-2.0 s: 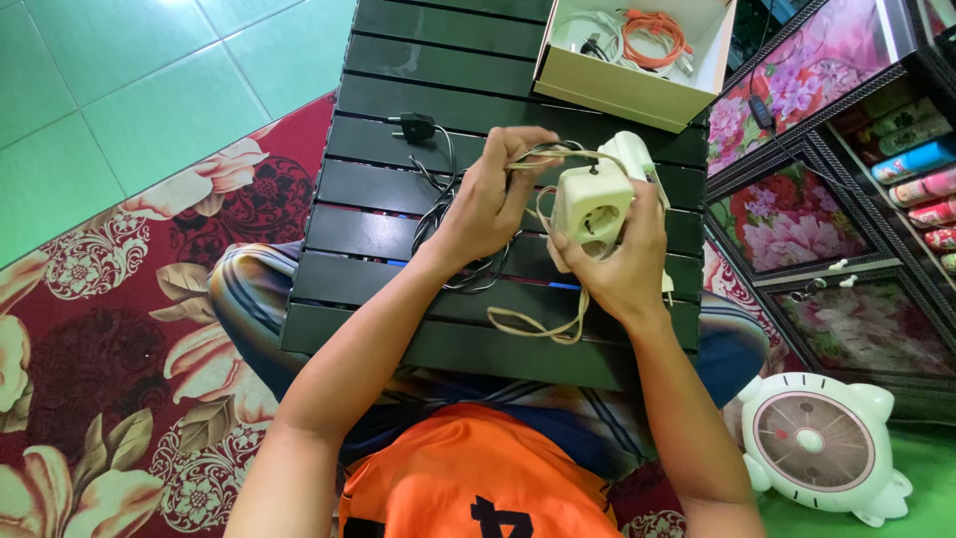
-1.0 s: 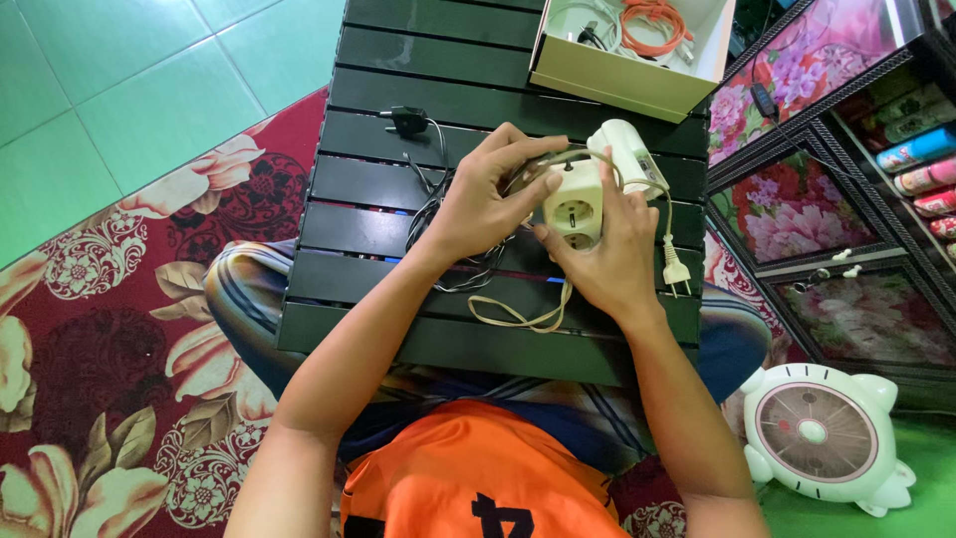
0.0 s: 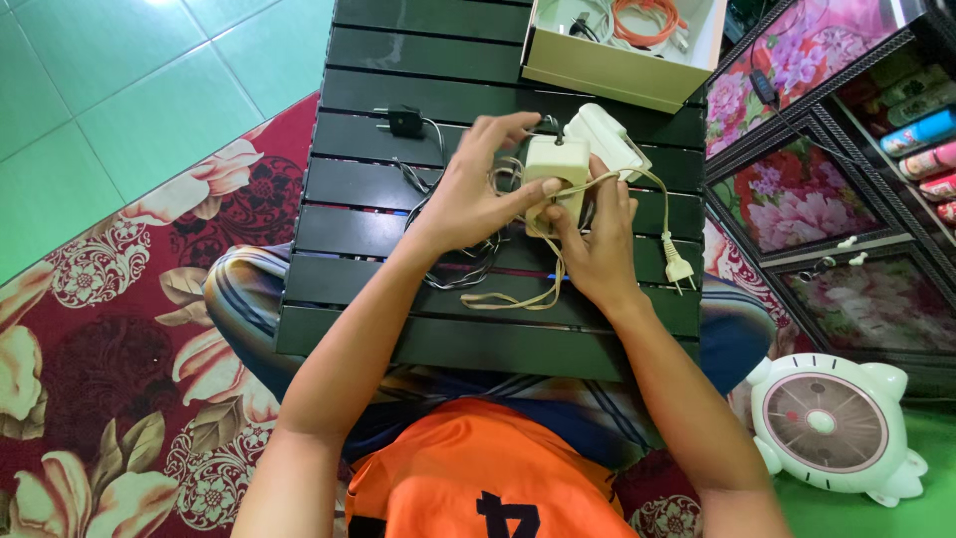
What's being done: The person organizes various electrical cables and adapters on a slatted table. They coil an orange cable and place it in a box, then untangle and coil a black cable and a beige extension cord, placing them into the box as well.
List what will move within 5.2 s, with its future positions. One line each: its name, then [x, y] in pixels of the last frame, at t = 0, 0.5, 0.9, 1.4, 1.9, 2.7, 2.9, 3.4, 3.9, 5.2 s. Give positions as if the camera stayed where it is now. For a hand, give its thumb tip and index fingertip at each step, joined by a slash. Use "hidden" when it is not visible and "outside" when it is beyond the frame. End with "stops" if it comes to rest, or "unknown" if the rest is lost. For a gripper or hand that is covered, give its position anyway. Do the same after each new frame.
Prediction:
cream two-socket power strip with black twisted cord: [556, 182] [536, 141] [440, 48] [459, 51] [508, 134] [554, 179] [549, 149] [624, 142] [815, 135] [411, 101]
white adapter with beige cord and plug: [609, 142] [609, 142] [609, 142] [609, 142] [567, 152] [559, 124] stops
left hand: [557, 188]/[536, 110] [533, 151]/[507, 98] [408, 82]/[395, 64] [429, 86]/[415, 77] [490, 110]/[453, 102] [545, 187]/[529, 123] [525, 143]/[505, 103] [478, 112]/[488, 110] [465, 93]/[469, 101] [424, 157]/[435, 85]
right hand: [550, 207]/[595, 154] [547, 211]/[606, 137] [573, 196]/[607, 147] [520, 194]/[520, 161] [555, 163]/[553, 144] [584, 164]/[591, 127] [531, 199]/[593, 153] [627, 169]/[659, 134] [841, 201]/[840, 138] [588, 174]/[567, 150]

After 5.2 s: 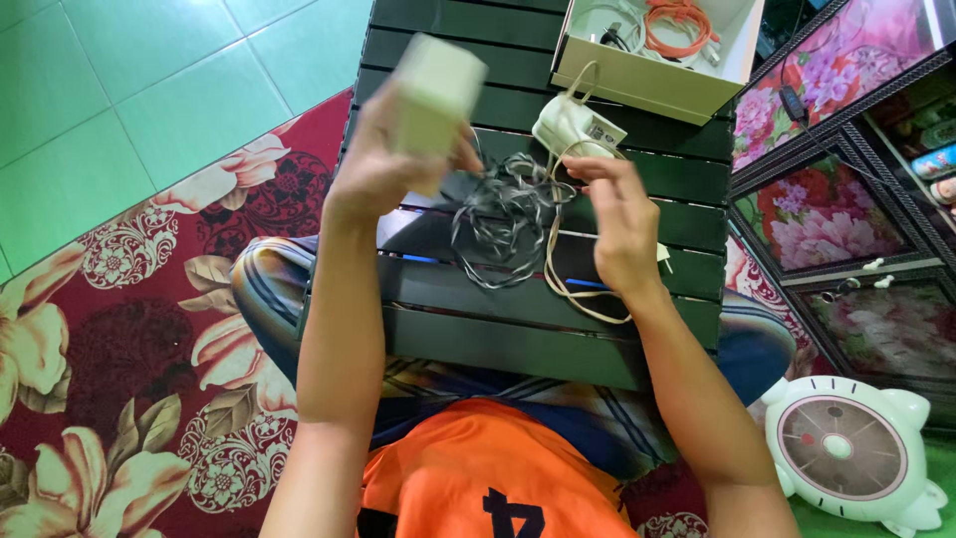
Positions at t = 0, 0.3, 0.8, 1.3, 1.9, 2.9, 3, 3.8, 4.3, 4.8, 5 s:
cream two-socket power strip with black twisted cord: [433, 105] [352, 70] [537, 225] [507, 192] [467, 122] [513, 161] [518, 169] [513, 166] [531, 163] [510, 177] [510, 177]
white adapter with beige cord and plug: [578, 130] [578, 130] [578, 130] [580, 135] [584, 133] [587, 129] [588, 130] [589, 136] [581, 135] [615, 126] [600, 88]
left hand: [444, 158]/[456, 91] [349, 93]/[378, 28] [522, 273]/[544, 198] [496, 238]/[479, 187] [467, 132]/[458, 97] [511, 170]/[477, 144] [512, 179]/[479, 154] [498, 143]/[461, 134] [522, 148]/[496, 130] [607, 157]/[588, 122] [593, 87]/[581, 72]
right hand: [603, 180]/[582, 156] [549, 216]/[562, 173] [545, 188]/[567, 195] [628, 153]/[614, 170] [642, 151]/[615, 162] [628, 155]/[605, 169] [621, 158]/[604, 168] [651, 158]/[658, 140] [613, 129]/[624, 121] [661, 123]/[664, 122] [664, 126]/[669, 111]

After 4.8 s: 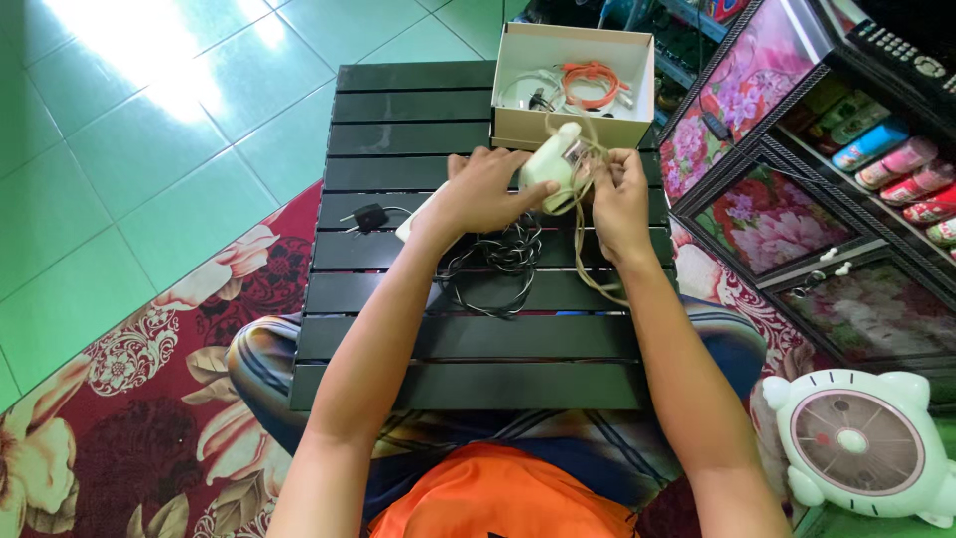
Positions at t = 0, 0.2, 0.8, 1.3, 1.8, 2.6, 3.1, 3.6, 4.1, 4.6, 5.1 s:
white adapter with beige cord and plug: [554, 167] [532, 138] [310, 151] [176, 166] [354, 270] [365, 269] [381, 270] [379, 265] [374, 251] [385, 264] [387, 257]
left hand: [548, 194]/[530, 166] [520, 138]/[512, 127] [240, 138]/[285, 144] [93, 183]/[155, 174] [340, 235]/[322, 266] [474, 235]/[468, 227] [424, 125]/[450, 119] [497, 144]/[532, 46] [417, 127]/[542, 69] [430, 85]/[434, 78] [384, 47]/[394, 43]
right hand: [594, 160]/[597, 159] [593, 162]/[595, 150] [616, 137]/[605, 142] [718, 110]/[702, 124] [655, 138]/[647, 147] [697, 140]/[694, 146] [654, 161]/[658, 160] [574, 131]/[582, 114] [653, 83]/[632, 98] [760, 90]/[745, 106] [706, 101]/[692, 117]

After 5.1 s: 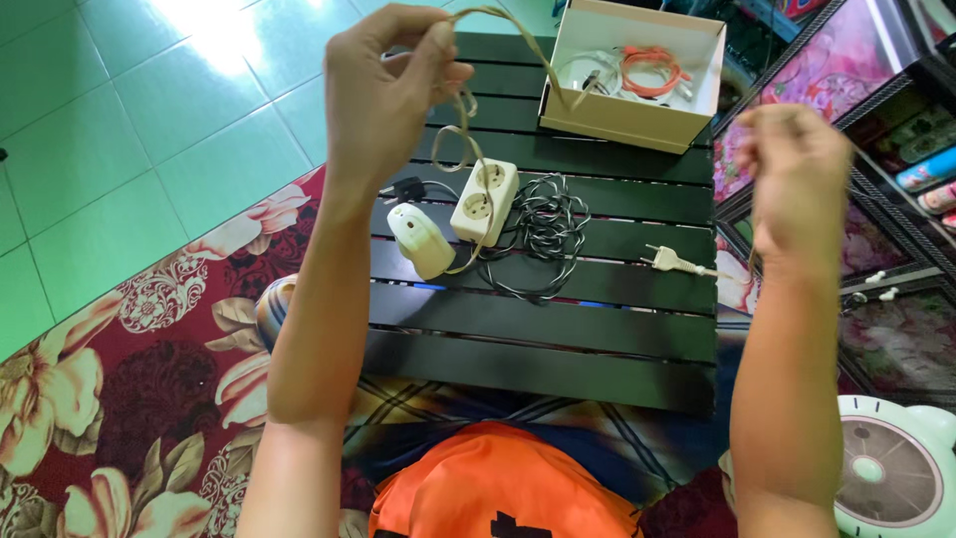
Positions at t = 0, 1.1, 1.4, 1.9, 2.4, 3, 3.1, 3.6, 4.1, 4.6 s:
white adapter with beige cord and plug: [421, 241] [418, 236] [412, 239] [404, 233] [407, 238] [415, 234] [414, 243] [467, 192] [579, 180] [582, 132]
left hand: [443, 26]/[453, 23] [554, 175]/[503, 117] [516, 145]/[467, 111] [554, 196]/[545, 93] [588, 167]/[573, 179] [450, 247]/[430, 187] [439, 240]/[419, 209] [404, 134]/[445, 173] [518, 109]/[554, 141] [558, 109]/[559, 121]
right hand: [766, 108]/[749, 123] [615, 77]/[575, 113] [727, 45]/[673, 92] [873, 36]/[795, 51] outside/[890, 63] [683, 127]/[675, 111] [672, 131]/[661, 115] [634, 144]/[626, 140] [607, 158]/[595, 151] [602, 165]/[593, 166]

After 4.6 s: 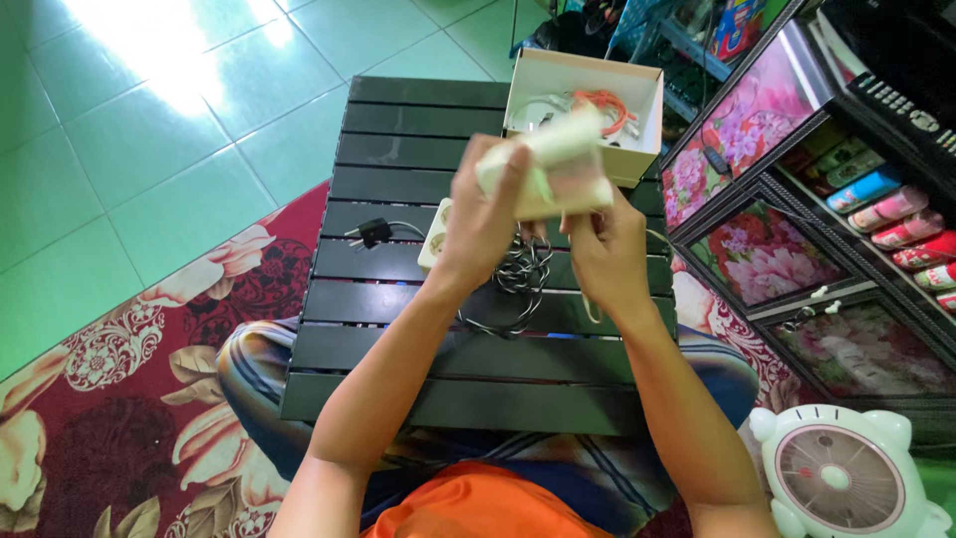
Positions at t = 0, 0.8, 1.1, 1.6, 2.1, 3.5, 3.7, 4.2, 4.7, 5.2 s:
white adapter with beige cord and plug: [545, 169] [461, 148] [505, 225] [520, 254] [527, 233] [448, 158] [466, 166] [508, 223] [520, 243] [508, 201]
left hand: [520, 150]/[523, 159] [462, 154]/[422, 130] [512, 234]/[497, 186] [516, 259]/[512, 217] [519, 232]/[509, 192] [415, 162]/[415, 160] [460, 162]/[434, 155] [517, 212]/[494, 181] [523, 227]/[509, 203] [450, 172]/[480, 183]
right hand: [566, 199]/[558, 199] [544, 260]/[531, 242] [553, 229]/[560, 216] [563, 208]/[558, 221] [566, 193]/[559, 206] [530, 236]/[533, 226] [527, 251]/[525, 238] [552, 235]/[576, 216] [554, 218]/[566, 211] [551, 203]/[546, 213]

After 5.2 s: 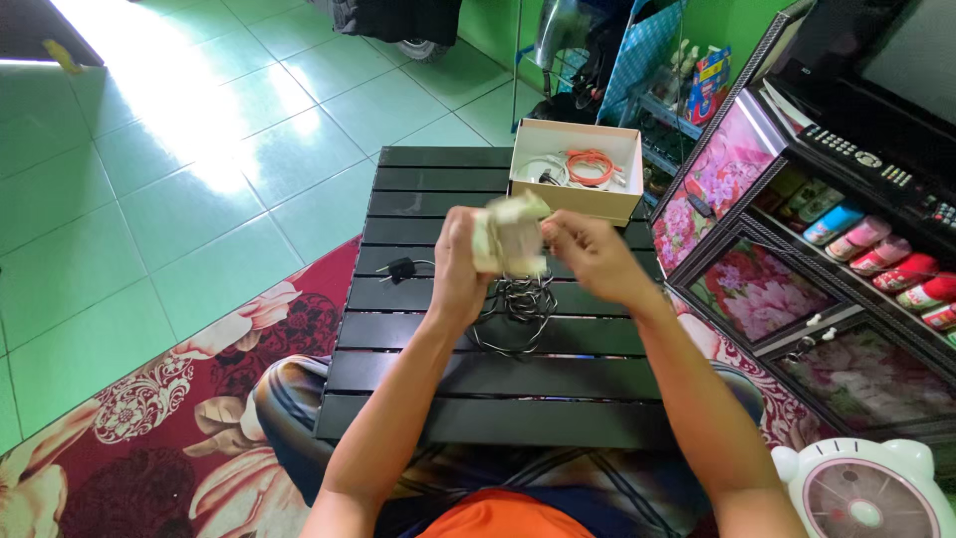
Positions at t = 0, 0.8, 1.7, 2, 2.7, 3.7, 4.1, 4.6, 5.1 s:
white adapter with beige cord and plug: [508, 238] [491, 214] [532, 285] [535, 289] [477, 212] [540, 307] [515, 251] [493, 213] [494, 215]
left hand: [460, 213]/[484, 224] [490, 214]/[458, 214] [534, 266]/[524, 257] [529, 272]/[524, 260] [446, 208]/[453, 215] [527, 281]/[540, 268] [460, 222]/[498, 217] [471, 211]/[463, 208] [476, 208]/[464, 211]
right hand: [543, 238]/[540, 248] [549, 268]/[560, 261] [551, 276]/[557, 263] [555, 268]/[559, 262] [536, 283]/[533, 268] [557, 285]/[561, 281] [545, 252]/[534, 265] [546, 292]/[545, 287] [529, 324]/[525, 307]

